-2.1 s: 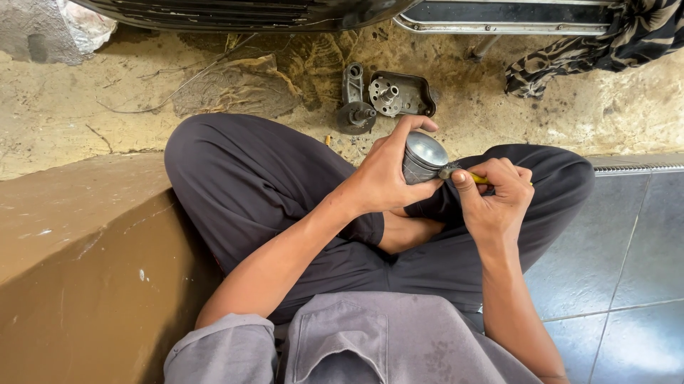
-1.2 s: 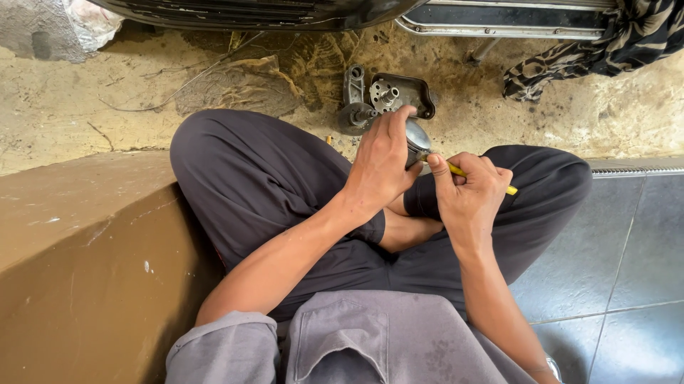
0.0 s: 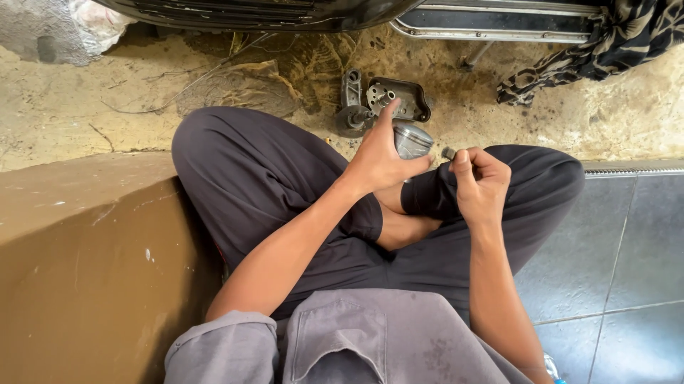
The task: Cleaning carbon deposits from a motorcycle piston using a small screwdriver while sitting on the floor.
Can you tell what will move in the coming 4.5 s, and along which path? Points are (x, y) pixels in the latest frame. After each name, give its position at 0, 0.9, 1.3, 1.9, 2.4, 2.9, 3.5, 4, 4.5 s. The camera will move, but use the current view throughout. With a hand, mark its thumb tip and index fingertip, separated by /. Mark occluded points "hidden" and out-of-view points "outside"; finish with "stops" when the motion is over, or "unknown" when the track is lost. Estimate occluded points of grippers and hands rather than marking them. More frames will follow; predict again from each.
silver metal piston: (411, 143) (418, 152) (417, 146) (401, 130) (399, 125) (412, 139) (409, 141) stops
small yellow-handled cleaning tool: (457, 158) (470, 155) (471, 159) (443, 151) (462, 129) (441, 136) (449, 136) stops
left hand: (432, 165)/(400, 101) (433, 175)/(428, 105) (433, 170)/(422, 96) (405, 147)/(381, 77) (418, 137)/(406, 102) (429, 138)/(423, 110) (412, 107)/(422, 108) (412, 111)/(419, 111) (411, 112)/(416, 113)
right hand: (460, 148)/(449, 172) (455, 147)/(455, 166) (448, 149)/(455, 170) (418, 133)/(432, 154) (475, 111)/(458, 148) (447, 115)/(448, 151) (448, 114)/(446, 147) stops

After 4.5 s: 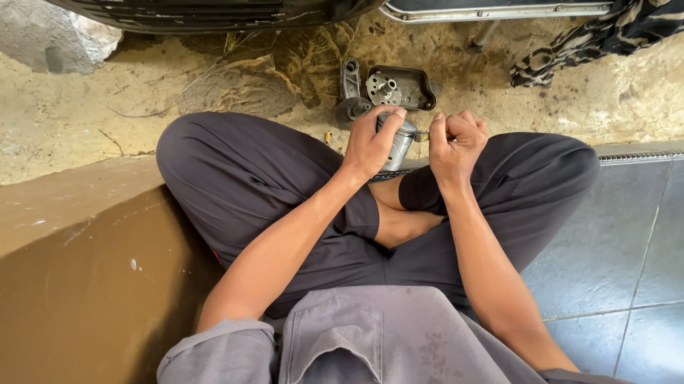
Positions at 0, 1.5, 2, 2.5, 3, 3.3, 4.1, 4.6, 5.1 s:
silver metal piston: (399, 143) (397, 143) (398, 144) (397, 143) (395, 136) (395, 135) (393, 135) (391, 126) (390, 120)
small yellow-handled cleaning tool: (445, 135) (445, 135) (443, 136) (427, 129) (425, 127) (421, 124) (425, 133) (427, 136) (428, 139)
left hand: (399, 111)/(408, 110) (401, 114)/(405, 113) (405, 117)/(404, 118) (397, 107)/(400, 111) (389, 98)/(400, 122) (389, 99)/(391, 131) (389, 99)/(396, 98) (386, 101)/(383, 92) (425, 128)/(377, 85)
right hand: (442, 113)/(439, 144) (443, 113)/(436, 143) (436, 111)/(434, 145) (444, 106)/(436, 144) (436, 115)/(423, 135) (432, 118)/(417, 128) (426, 119)/(413, 128) (419, 123)/(413, 136) (421, 122)/(413, 136)

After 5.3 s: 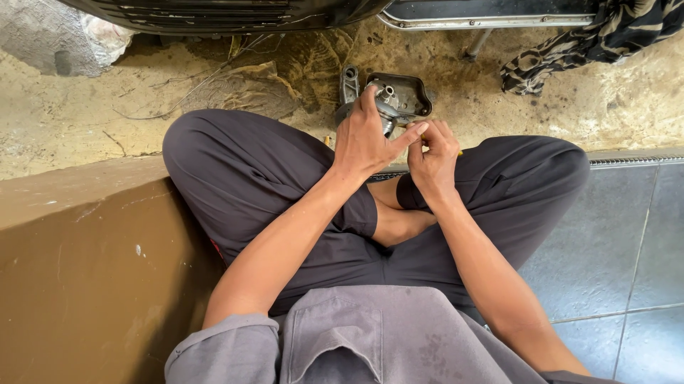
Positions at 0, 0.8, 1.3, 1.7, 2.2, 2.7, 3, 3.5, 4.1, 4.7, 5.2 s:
silver metal piston: (389, 119) (385, 121) (390, 124) (384, 134) (387, 128) (382, 130) (381, 133) (382, 130) (378, 133) stops
small yellow-handled cleaning tool: (427, 138) (431, 150) (437, 108) (415, 141) (428, 130) (414, 148) (410, 151) (424, 130) (422, 127) (417, 146) (406, 155)
left hand: (422, 124)/(376, 89) (418, 131)/(368, 98) (414, 123)/(383, 115) (386, 87)/(401, 106) (400, 91)/(407, 105) (392, 101)/(394, 110) (392, 104)/(396, 111) (397, 101)/(403, 110) (394, 102)/(395, 106) (387, 102)/(388, 108) (390, 107)/(392, 115)
right hand: (415, 123)/(408, 135) (405, 124)/(404, 141) (434, 107)/(420, 123) (408, 131)/(411, 144) (414, 117)/(416, 140) (391, 145)/(399, 156) (389, 147)/(398, 159) (408, 119)/(411, 142) (409, 118)/(410, 139) (393, 139)/(402, 152) (384, 150)/(394, 163)

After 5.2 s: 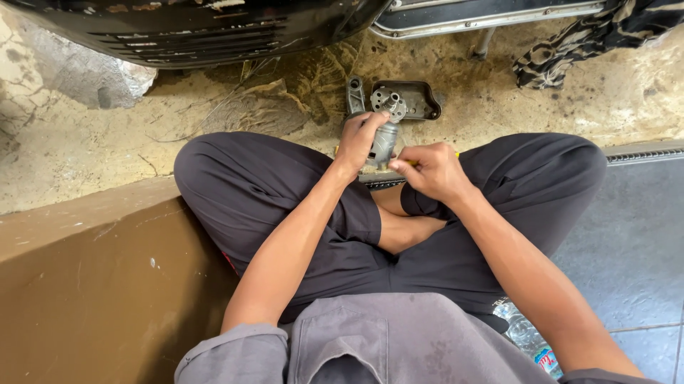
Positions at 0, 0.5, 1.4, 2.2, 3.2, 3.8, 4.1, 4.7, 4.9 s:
small yellow-handled cleaning tool: (414, 162) (423, 138) (425, 138) (426, 129) (415, 154) (418, 154) (420, 141) (427, 132) (424, 135)
left hand: (393, 117)/(398, 124) (399, 112)/(410, 122) (376, 91)/(385, 134) (405, 108)/(383, 113) (398, 112)/(382, 116) (392, 111)/(384, 112) (397, 112)/(392, 114) (398, 110)/(401, 112) (399, 116)/(399, 112)
right hand: (391, 159)/(404, 171) (411, 132)/(414, 154) (409, 130)/(415, 152) (415, 122)/(418, 147) (398, 149)/(411, 165) (402, 141)/(414, 164) (408, 134)/(416, 157) (413, 123)/(418, 148) (413, 128)/(417, 150)

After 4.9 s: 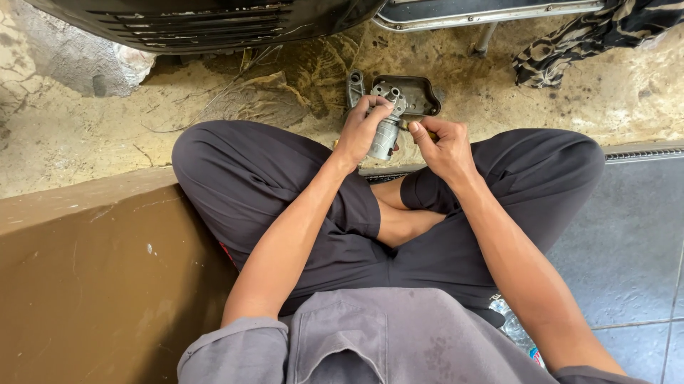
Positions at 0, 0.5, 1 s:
left hand: (401, 108)/(400, 105) (398, 105)/(396, 104) (385, 102)/(392, 98)

